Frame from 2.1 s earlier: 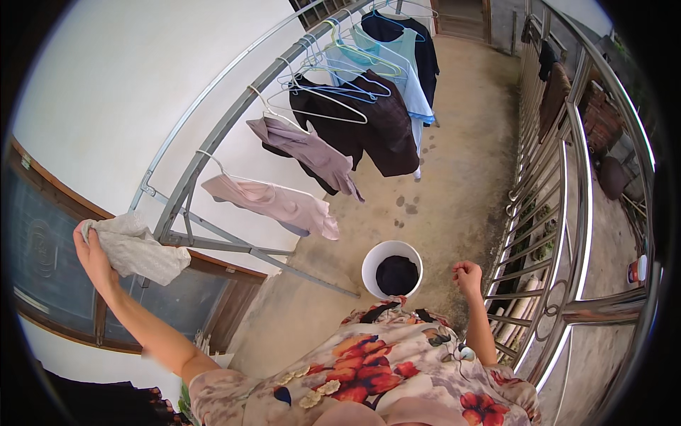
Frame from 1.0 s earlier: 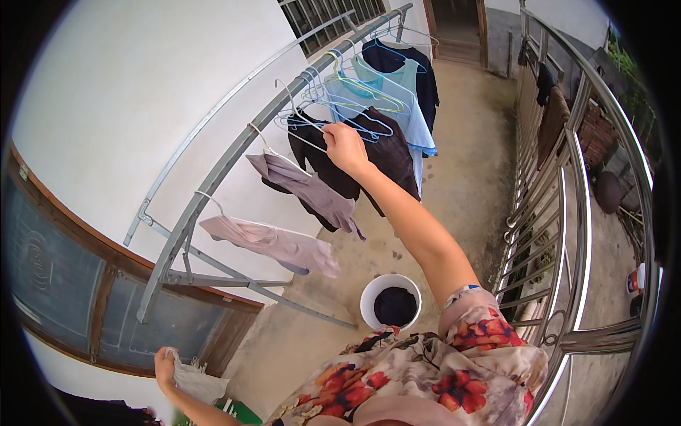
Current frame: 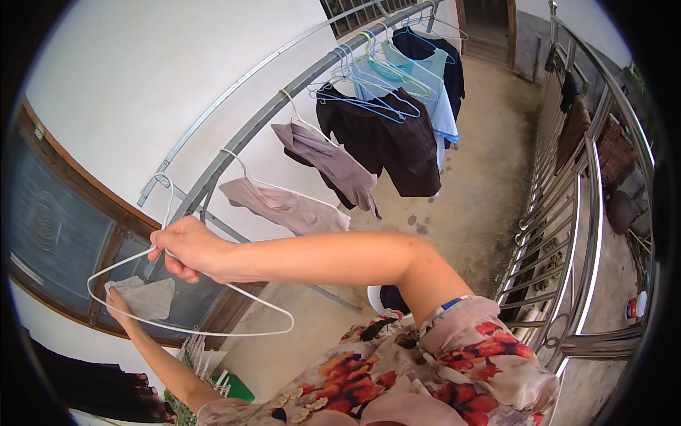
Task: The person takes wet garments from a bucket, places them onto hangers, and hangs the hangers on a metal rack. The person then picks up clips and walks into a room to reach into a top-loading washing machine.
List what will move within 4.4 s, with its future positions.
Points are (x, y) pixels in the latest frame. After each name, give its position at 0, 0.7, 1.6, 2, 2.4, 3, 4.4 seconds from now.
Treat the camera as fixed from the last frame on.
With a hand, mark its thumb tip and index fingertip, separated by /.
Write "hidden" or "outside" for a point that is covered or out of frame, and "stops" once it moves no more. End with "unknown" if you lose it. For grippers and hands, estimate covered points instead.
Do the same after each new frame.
white wire hanger: (183, 290) (174, 296) (209, 295) (234, 300) (225, 306) (265, 287) (282, 272)
light grey striped underwear: (146, 297) (184, 310) (177, 308) (190, 307) (191, 326) (208, 342) (265, 317)
left hand: (112, 282)/(115, 282) (140, 306)/(144, 298) (138, 288)/(145, 277) (188, 315)/(189, 286) (176, 313)/(165, 299) (184, 317)/(189, 323) (229, 287)/(242, 289)
right hand: (158, 232)/(158, 252) (157, 263)/(157, 279) (214, 280)/(227, 283) (228, 287)/(231, 296) (213, 296)/(217, 302) (248, 270)/(255, 275) (243, 284)/(244, 278)

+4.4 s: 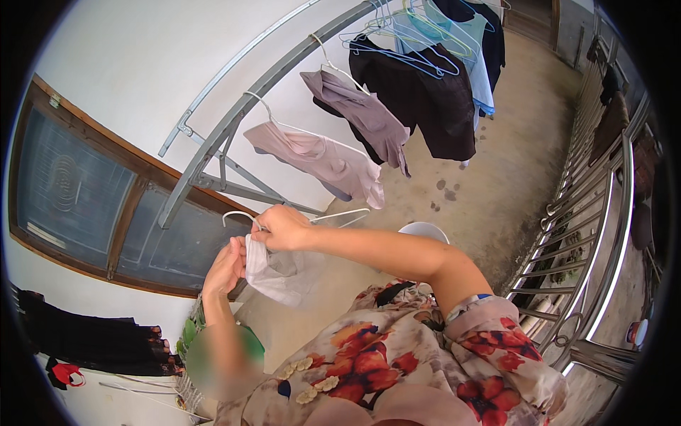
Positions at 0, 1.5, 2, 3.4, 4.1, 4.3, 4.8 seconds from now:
white wire hanger: (298, 226) (283, 241) (274, 237) (196, 226) (202, 248) (199, 250) (217, 286)
light grey striped underwear: (277, 273) (257, 259) (228, 267) (215, 273) (221, 265) (213, 259) (232, 298)
left hand: (241, 240)/(255, 242) (228, 246)/(234, 243) (202, 242)/(208, 240) (173, 253)/(181, 245) (168, 265)/(169, 262) (163, 260)/(165, 261) (180, 247)/(182, 252)
right hand: (256, 238)/(258, 231) (264, 234)/(272, 233) (240, 235)/(247, 229) (243, 287)/(232, 264) (262, 245)/(264, 240) (260, 236)/(260, 232) (221, 286)/(212, 257)

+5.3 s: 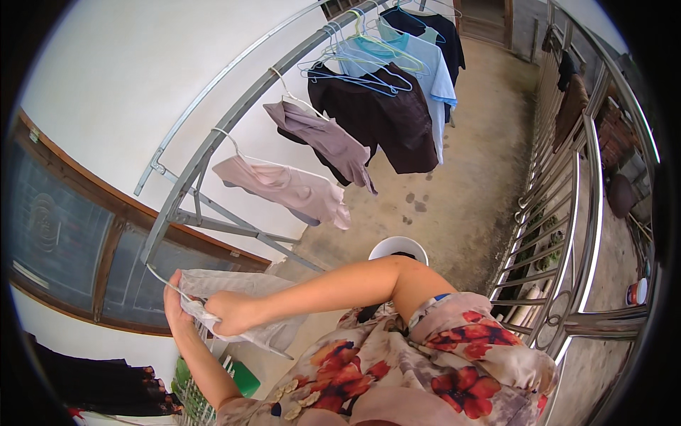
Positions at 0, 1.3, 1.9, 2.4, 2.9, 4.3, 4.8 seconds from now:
white wire hanger: (218, 317) (201, 262) (234, 230) (241, 219) (236, 204) stops
light grey striped underwear: (247, 302) (209, 281) (247, 253) (255, 213) (249, 209) (244, 196) (244, 196)
left hand: (176, 272)/(181, 278) (185, 260)/(200, 249) (215, 224)/(229, 203) (257, 217)/(274, 206) (243, 235)/(248, 224) (261, 268)/(267, 266) (381, 292)/(381, 295)
right hand: (216, 323)/(216, 317) (193, 264)/(187, 265) (218, 222)/(218, 225) (263, 218)/(264, 210) (291, 242)/(280, 227) (408, 303)/(410, 302) (429, 335)/(429, 332)

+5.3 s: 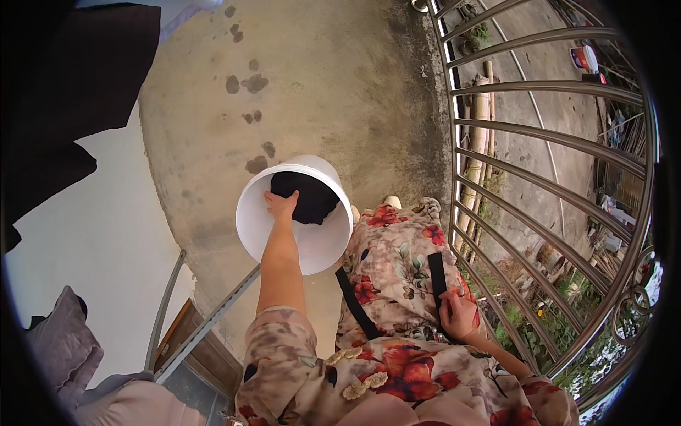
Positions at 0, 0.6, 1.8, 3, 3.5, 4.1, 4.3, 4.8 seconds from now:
white plastic bucket: (295, 216) (299, 224) outside outside stops
navy boxer shorts: (305, 197) (322, 208) hidden outside hidden hidden hidden hidden
left hand: (298, 195)/(265, 196) (341, 239)/(338, 240) unknown
right hand: (446, 300)/(445, 295) (358, 235)/(378, 216) outside unknown

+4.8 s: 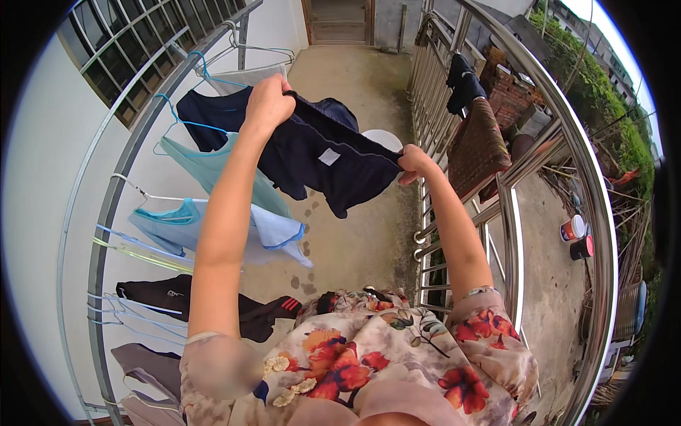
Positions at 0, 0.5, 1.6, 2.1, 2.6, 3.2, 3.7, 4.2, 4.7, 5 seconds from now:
navy boxer shorts: (330, 154) (372, 183) (355, 146) (329, 133) (306, 146) (308, 153) (331, 209) (311, 228) (336, 213) (332, 211)
left hand: (289, 98)/(288, 90) (343, 160)/(334, 112) (357, 58)/(362, 69) (308, 21)/(324, 24) (282, 31)/(299, 32) (304, 67)/(311, 73) (361, 155)/(347, 133) (333, 225)/(311, 213) (306, 182)/(315, 183) (315, 176)/(321, 179)
right hand: (402, 165)/(397, 162) (386, 115)/(365, 106) (346, 206)/(355, 198) (343, 187)/(358, 157) (358, 199)/(363, 179) (330, 192)/(326, 196) (303, 237)/(298, 247) (323, 195)/(312, 199) (334, 194)/(332, 186) (331, 195)/(322, 194)

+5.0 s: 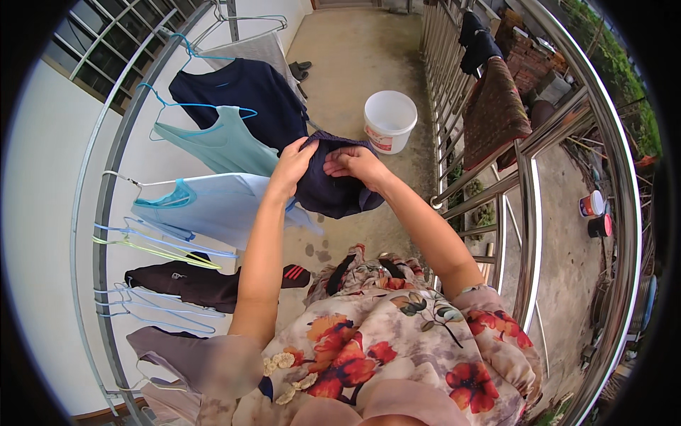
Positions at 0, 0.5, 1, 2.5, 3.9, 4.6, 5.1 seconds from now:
navy boxer shorts: (336, 179) (352, 204) (361, 186) (363, 191) (334, 193) (354, 163) (368, 198)
left hand: (315, 142)/(322, 145) (365, 196)/(365, 181) (285, 156)/(295, 157) (329, 150)/(327, 145) (313, 154)/(312, 149) (305, 192)/(302, 185) (329, 207)/(324, 188)
right hand: (336, 161)/(326, 160) (330, 187)/(326, 177) (338, 182)/(330, 164) (378, 192)/(366, 183) (401, 122)/(380, 114) (392, 111)/(393, 106) (374, 158)/(376, 150)

